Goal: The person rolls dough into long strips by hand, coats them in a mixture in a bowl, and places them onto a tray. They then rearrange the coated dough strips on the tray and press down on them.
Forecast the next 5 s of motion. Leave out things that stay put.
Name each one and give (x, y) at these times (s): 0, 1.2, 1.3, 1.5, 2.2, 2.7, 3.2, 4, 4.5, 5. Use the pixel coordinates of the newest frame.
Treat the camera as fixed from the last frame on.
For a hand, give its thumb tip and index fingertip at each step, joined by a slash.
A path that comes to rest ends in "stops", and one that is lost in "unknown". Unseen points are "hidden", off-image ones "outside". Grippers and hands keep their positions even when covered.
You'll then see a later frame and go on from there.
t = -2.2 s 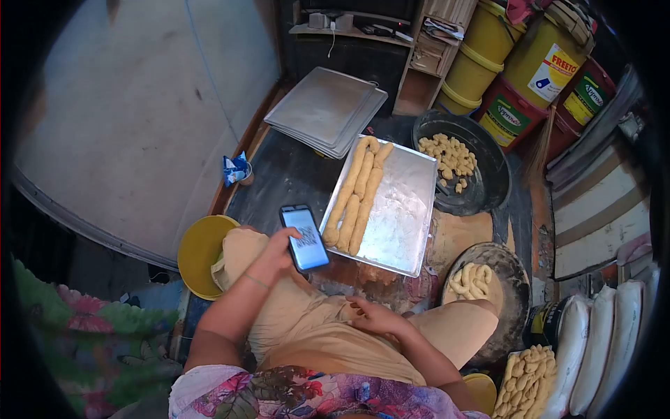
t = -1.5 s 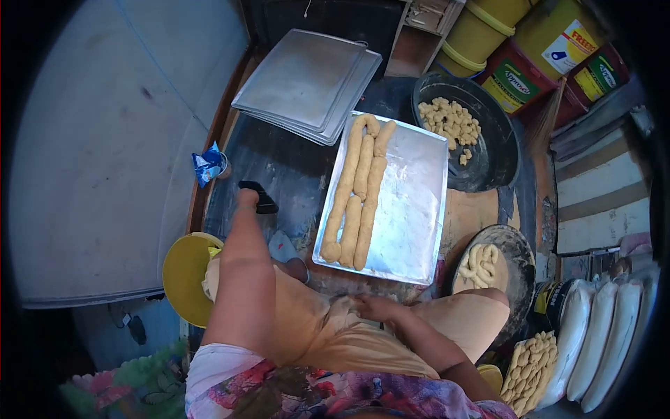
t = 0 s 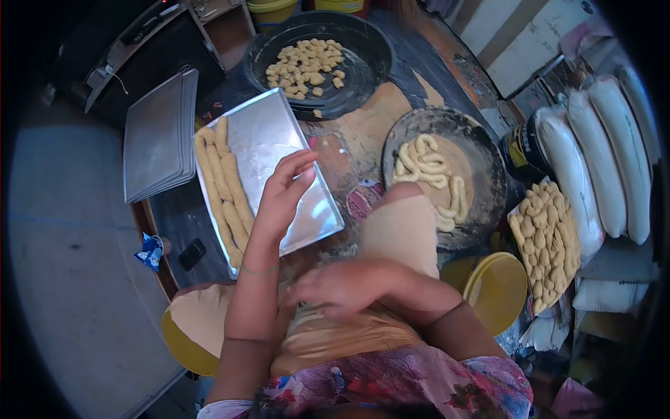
pale dough strip: hidden (577, 383) (577, 383) (550, 350) (477, 277) (497, 280) (528, 283) (434, 183) stops
left hand: (311, 172)/(316, 157) (435, 210)/(427, 199) (437, 210)/(430, 199) (436, 209)/(428, 198) (434, 208)/(427, 197) (435, 208)/(428, 199) (432, 207)/(424, 197) (419, 163)/(413, 159) (427, 177)/(421, 179) (426, 192)/(419, 193)
right hand: (324, 311)/(300, 302) (428, 255)/(424, 243) (459, 253)/(455, 242) (500, 265)/(499, 258) (456, 277)/(448, 281) (459, 265)/(455, 266) (523, 287)/(520, 273) (409, 234)/(418, 234) (406, 187)/(407, 187) (414, 168)/(417, 162)

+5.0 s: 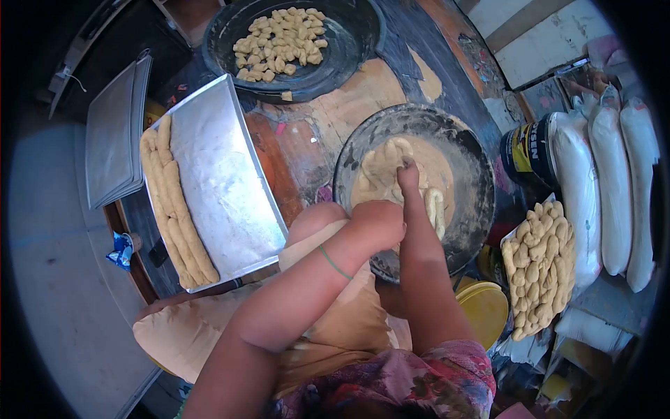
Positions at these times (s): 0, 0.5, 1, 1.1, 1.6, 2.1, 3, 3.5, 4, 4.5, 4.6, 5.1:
long dough strip: hidden hidden hidden hidden (400, 204) (394, 229) (339, 210) (193, 219) (186, 212) (178, 203) (181, 210) (190, 202)
left hand: (400, 225)/(392, 223) (395, 181)/(391, 174) (398, 209)/(385, 207) (398, 208)/(385, 206) (393, 207)/(381, 203) (399, 207)/(379, 208) (272, 183)/(261, 168) (200, 273)/(191, 264) (211, 273)/(204, 260) (210, 267)/(205, 255) (221, 269)/(205, 252) (222, 265)/(206, 251)
right hand: (398, 167)/(402, 160) (380, 237)/(385, 218) (394, 209)/(401, 213) (403, 162)/(396, 160) (375, 210)/(386, 198) (400, 215)/(397, 209) (418, 222)/(420, 210) (210, 119)/(197, 93) (190, 197)/(192, 176) (178, 183)/(178, 161) (162, 183)/(160, 162) (153, 159)/(159, 129)

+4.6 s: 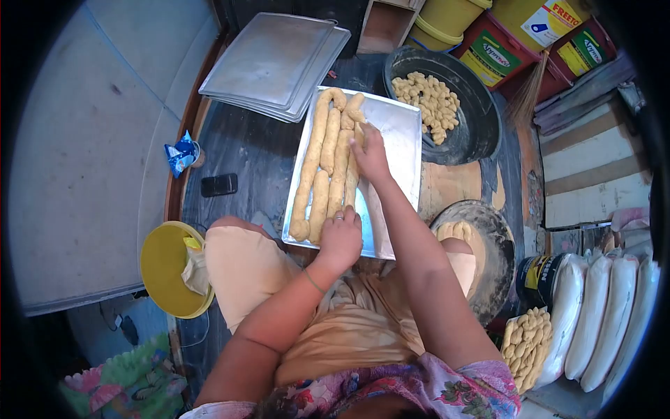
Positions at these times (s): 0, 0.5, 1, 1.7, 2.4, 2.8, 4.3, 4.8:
left hand: (357, 239)/(354, 218) (363, 237)/(354, 217) (349, 219)/(349, 203) (511, 268)/(516, 253) (483, 267)/(480, 257) (500, 245)/(498, 234) (505, 229)/(504, 219) (504, 235)/(504, 226)
right hand: (352, 141)/(360, 125) (346, 116)/(361, 100) (468, 145)/(460, 138) (444, 293)/(452, 292) (415, 265)/(416, 263) (451, 290)/(460, 287) (457, 282)/(467, 283) (446, 268)/(450, 267)

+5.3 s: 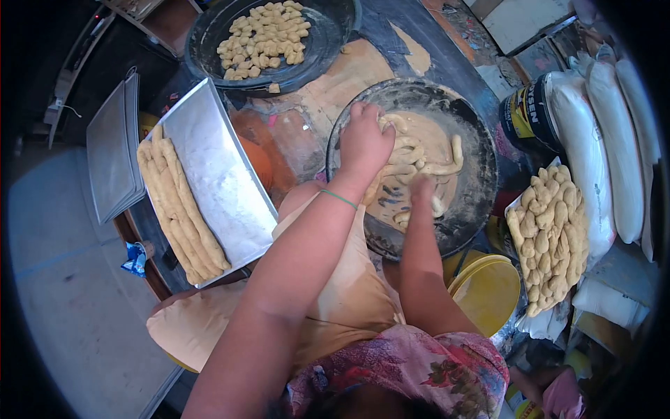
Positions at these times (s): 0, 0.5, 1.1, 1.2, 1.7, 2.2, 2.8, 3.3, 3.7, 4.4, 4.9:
short dough piece: hidden (410, 159) (402, 187) (391, 203) (394, 192) (400, 174) (321, 134) (246, 103) (165, 117) (162, 126) (161, 133)
left hand: (388, 125)/(379, 114) (395, 131)/(383, 123) (396, 134)/(383, 128) (398, 136)/(386, 130) (402, 142)/(390, 135) (403, 142)/(382, 139) (406, 126)/(410, 122) (230, 99)/(239, 91) (160, 114)/(151, 109) (180, 132)/(164, 120) (257, 49)/(257, 41)
right hand: (425, 173)/(418, 170) (416, 169)/(421, 163) (408, 187)/(409, 183) (393, 198)/(394, 193) (367, 196)/(373, 188) (412, 169)/(394, 156) (426, 128)/(437, 119) (275, 83)/(308, 60) (221, 128)/(237, 87) (223, 131)/(234, 99) (239, 111)/(249, 87)

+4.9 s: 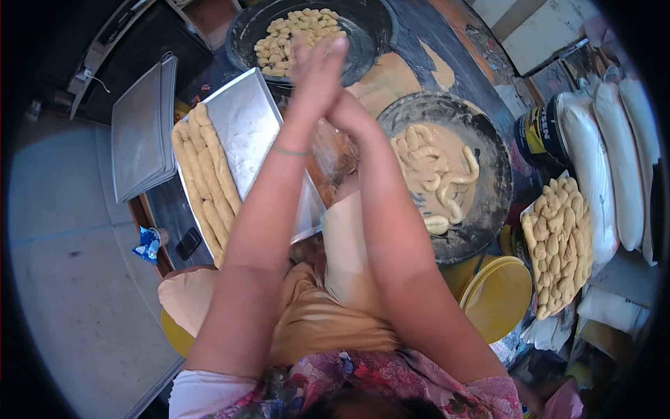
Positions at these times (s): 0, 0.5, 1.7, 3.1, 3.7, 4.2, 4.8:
long dough strip: (404, 168) (404, 168) (407, 185) (406, 188) (438, 166) (458, 180) (312, 186)
left hand: (341, 44)/(331, 37) (439, 144)/(425, 121) (422, 142)/(409, 127) (425, 149)/(406, 142) (463, 128)/(455, 126) (490, 172)/(471, 141) (243, 93)/(260, 108)
right hand: (305, 97)/(310, 79) (435, 227)/(441, 217) (408, 205)/(416, 197) (400, 195)/(394, 196) (409, 192)/(411, 191) (418, 185)/(431, 164) (408, 178)/(412, 169)

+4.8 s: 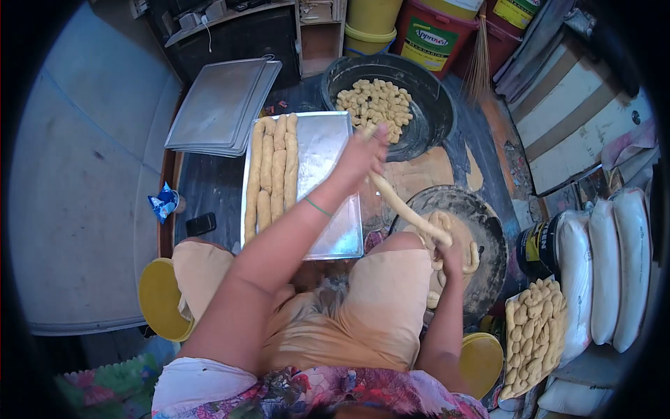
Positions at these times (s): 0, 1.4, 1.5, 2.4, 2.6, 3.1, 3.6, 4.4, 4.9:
long dough strip: (398, 203) (303, 171) stops
small folded dough piece: (434, 295) (434, 295) (434, 295) (434, 295) (428, 295) (413, 277) (412, 274) (409, 269) hidden
left hand: (383, 127)/(384, 141) (313, 134)/(308, 123) (322, 141)/(317, 130) (474, 241)/(476, 221) (459, 233)/(460, 217) (454, 225)/(450, 213) (458, 245)/(457, 234) (450, 235)/(447, 222) (454, 234)/(449, 222)
right hand: (434, 240)/(438, 236) (306, 208)/(300, 190) (307, 206)/(302, 188) (440, 279)/(444, 278) (427, 297)/(437, 295) (412, 279)/(416, 277) (470, 252)/(464, 229) (413, 271)/(420, 267) (405, 242)/(402, 242)

